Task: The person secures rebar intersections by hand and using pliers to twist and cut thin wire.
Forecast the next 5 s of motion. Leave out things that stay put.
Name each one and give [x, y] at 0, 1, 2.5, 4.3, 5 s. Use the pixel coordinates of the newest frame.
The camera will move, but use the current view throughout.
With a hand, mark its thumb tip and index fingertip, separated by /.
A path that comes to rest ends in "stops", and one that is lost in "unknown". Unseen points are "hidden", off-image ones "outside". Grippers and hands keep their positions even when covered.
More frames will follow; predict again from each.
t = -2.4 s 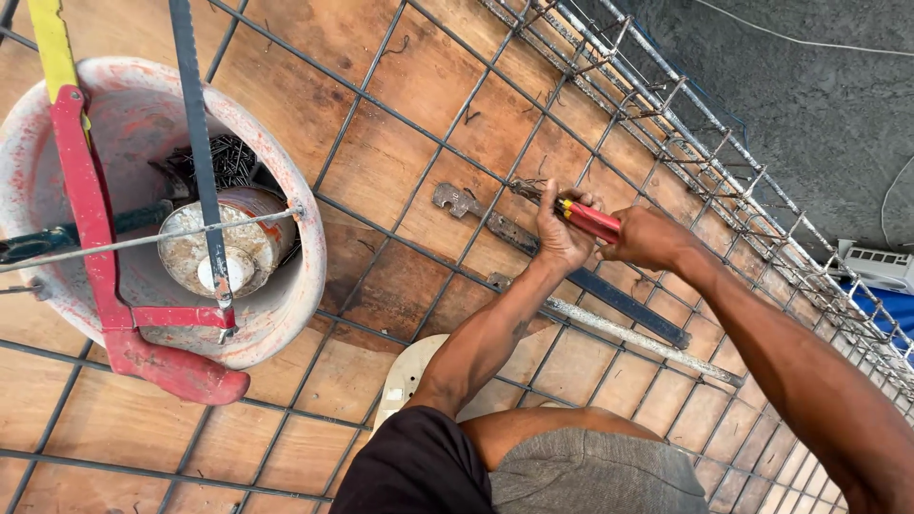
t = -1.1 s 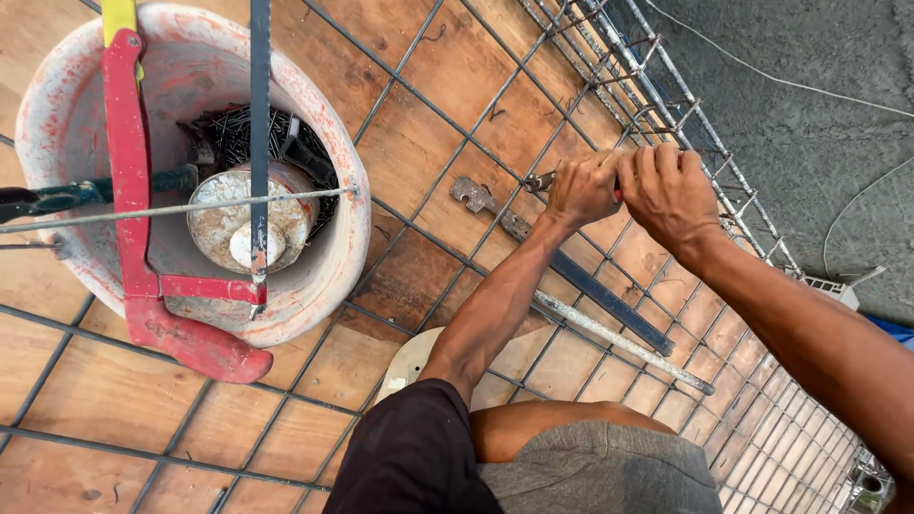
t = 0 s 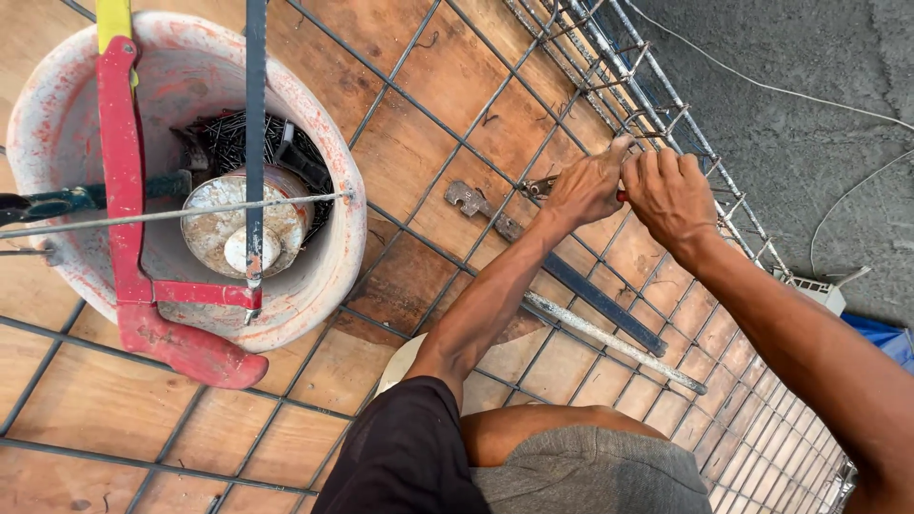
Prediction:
red-handled pliers: [588, 191] [565, 309] [773, 255] stops
thin tie wire: hidden hidden [705, 356] [731, 282] [721, 265]
left hand: [627, 189]/[630, 138] [528, 251]/[559, 258] [762, 291]/[747, 285] [732, 257]/[735, 242] [819, 49]/[773, 53]
right hand: [639, 187]/[645, 166] [561, 358]/[591, 303] [716, 326]/[697, 299] [729, 328]/[704, 320] [745, 306]/[730, 292]

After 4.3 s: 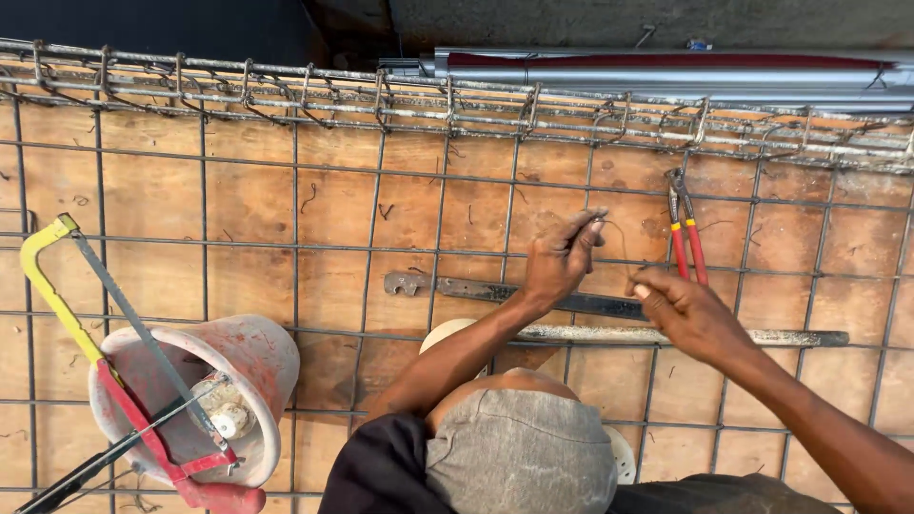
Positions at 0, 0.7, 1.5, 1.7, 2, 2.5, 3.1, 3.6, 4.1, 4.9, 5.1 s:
thin tie wire: [623, 246] [621, 230] [576, 229] [566, 226] [546, 199] [548, 193] [559, 225] [569, 224] [591, 238] [435, 149] [437, 157]
left hand: [597, 230]/[602, 212] [545, 43]/[525, 64] [545, 228]/[541, 231] [540, 227]/[536, 228] [499, 217]/[479, 191] [501, 212]/[502, 200] [521, 246]/[528, 250] [551, 233]/[552, 211] [557, 250]/[558, 244] [436, 210]/[439, 211] [457, 213]/[456, 211]
right hand: [645, 287]/[633, 286] [656, 257]/[650, 246] [624, 241]/[604, 220] [625, 246]/[597, 220] [622, 230]/[595, 195] [623, 226]/[604, 200] [625, 243]/[590, 209] [625, 244]/[586, 219] [622, 250]/[603, 229] [469, 147]/[452, 136] [465, 148]/[447, 147]

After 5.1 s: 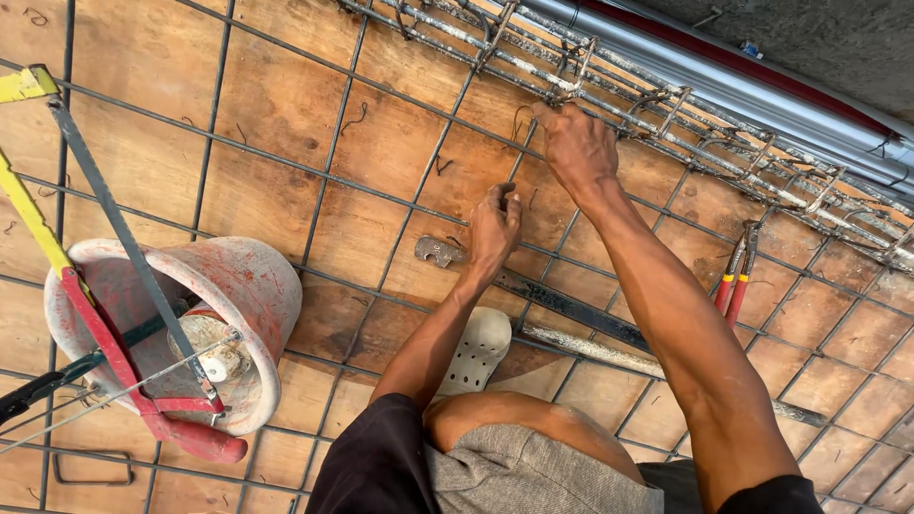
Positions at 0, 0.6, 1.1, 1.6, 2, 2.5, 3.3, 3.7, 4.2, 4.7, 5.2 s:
red-handled pliers: [735, 278] [735, 278] [735, 278] [735, 278] [735, 278] [735, 278] [732, 262] [761, 290] [589, 205] [578, 176] [571, 208]
thin tie wire: [518, 114] [539, 154] [528, 149] [526, 165] [525, 179] [522, 152] [585, 176] [550, 154] [531, 161] [531, 159] hidden
left hand: [517, 195]/[511, 186] [487, 187]/[482, 177] [495, 160]/[493, 152] [542, 126]/[537, 143] [495, 153]/[512, 168] [543, 148]/[556, 154] [512, 144]/[555, 159] [529, 162]/[559, 160] [539, 169]/[548, 176] [548, 171]/[560, 178] [555, 150]/[570, 159]
right hand: [558, 120]/[534, 106] [597, 157]/[591, 133] [554, 156]/[544, 145] [521, 193]/[509, 190] [534, 204]/[537, 206] [511, 185]/[517, 178] [708, 289]/[741, 272] [747, 316]/[756, 311] [632, 230]/[613, 209] [606, 208]/[591, 185] [566, 260]/[590, 203]

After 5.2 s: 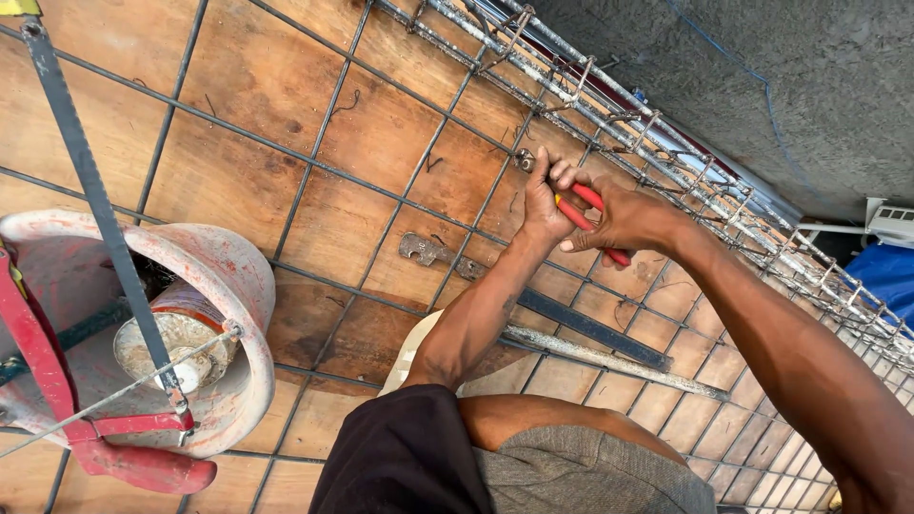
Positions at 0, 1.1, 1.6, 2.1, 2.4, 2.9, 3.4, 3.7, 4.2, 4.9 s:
red-handled pliers: [568, 198] [566, 188] [577, 189] [579, 181] [583, 179] [578, 188] [595, 248] [636, 325] [603, 471] [586, 426]
thin tie wire: hidden hidden hidden hidden hidden hidden [575, 177] [592, 291] [777, 117] [663, 265]
left hand: [541, 146]/[556, 155] [515, 151]/[545, 172] [524, 148]/[551, 172] [531, 144]/[558, 167] [531, 152]/[553, 173] [529, 144]/[558, 146] [582, 186]/[587, 197] [661, 227]/[654, 220] [798, 112]/[749, 121] [645, 383]/[619, 367]
right hand: [574, 245]/[588, 193] [617, 198]/[628, 190] [607, 184]/[625, 166] [618, 183]/[624, 165] [607, 219]/[630, 206] [622, 251]/[640, 207] [616, 327]/[613, 307] [687, 416]/[663, 379] [595, 505]/[605, 510] [642, 386]/[665, 372]

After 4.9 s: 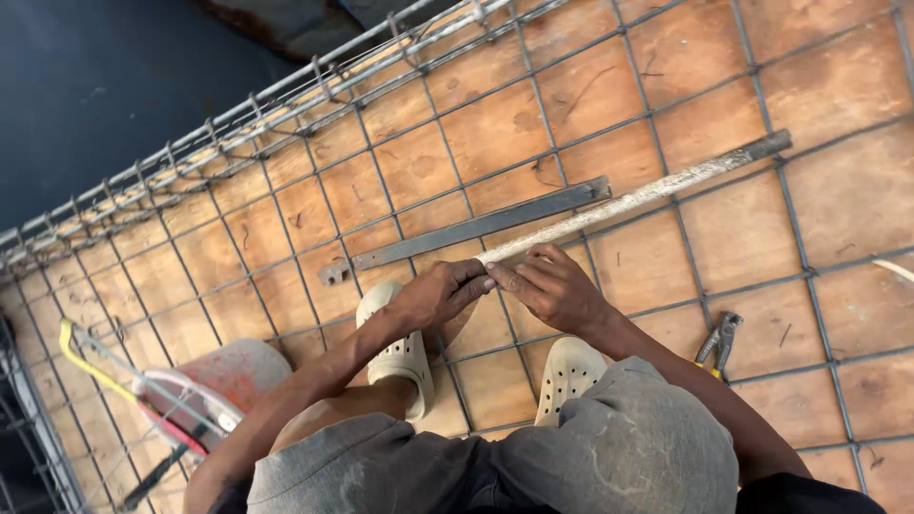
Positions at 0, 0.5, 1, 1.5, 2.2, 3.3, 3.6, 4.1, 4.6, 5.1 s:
thin tie wire: [392, 195] [445, 267] [482, 172] [458, 184] [286, 223] [277, 231] [290, 243] [286, 253] [285, 251] hidden
left hand: [490, 284]/[484, 284] [416, 261]/[406, 255] [299, 455]/[330, 432] [384, 370]/[388, 359] [265, 266]/[266, 267] [277, 236]/[273, 230] [326, 241]/[331, 235] [297, 245]/[306, 243] [279, 257]/[301, 254] [306, 248]/[308, 242]
right hand: [508, 286]/[489, 263] [478, 281]/[469, 268] [498, 179]/[497, 175] [492, 189]/[490, 182] [307, 209]/[312, 211] [290, 252]/[289, 248] [283, 250]/[282, 247] [277, 243]/[285, 241] [282, 246]/[293, 236] [444, 246]/[461, 230]

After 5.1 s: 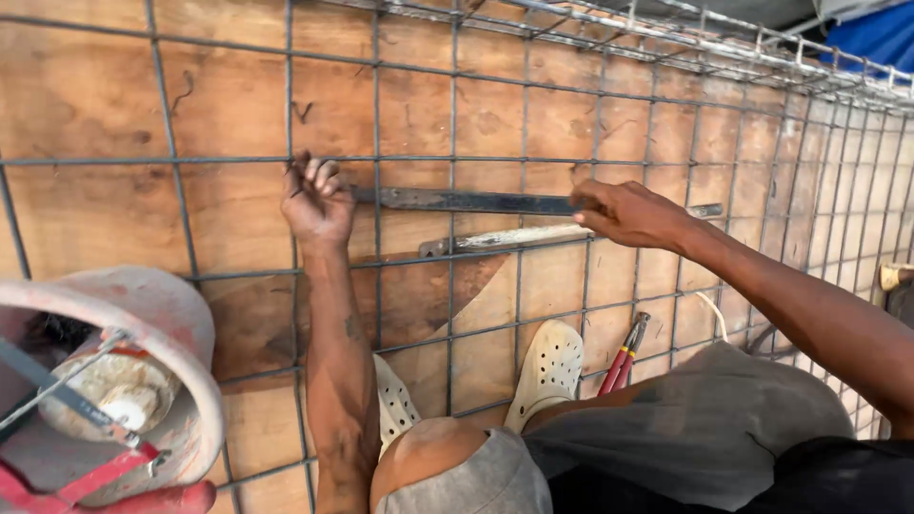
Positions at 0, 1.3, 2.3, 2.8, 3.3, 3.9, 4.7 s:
red-handled pliers: [626, 353] [783, 285] [185, 167] [207, 176] [214, 136] [255, 165] [252, 152]
left hand: [282, 162]/[297, 156] [285, 137]/[303, 136] [284, 135]/[305, 130] [285, 133]/[316, 114] [265, 75]/[287, 74] [278, 84]/[311, 95] [307, 69]/[320, 82]
right hand: [577, 215]/[577, 202] [666, 279]/[672, 245] [293, 94]/[275, 81] [323, 160]/[319, 111] [333, 104]/[328, 76] [367, 145]/[338, 94] [360, 119]/[358, 94]

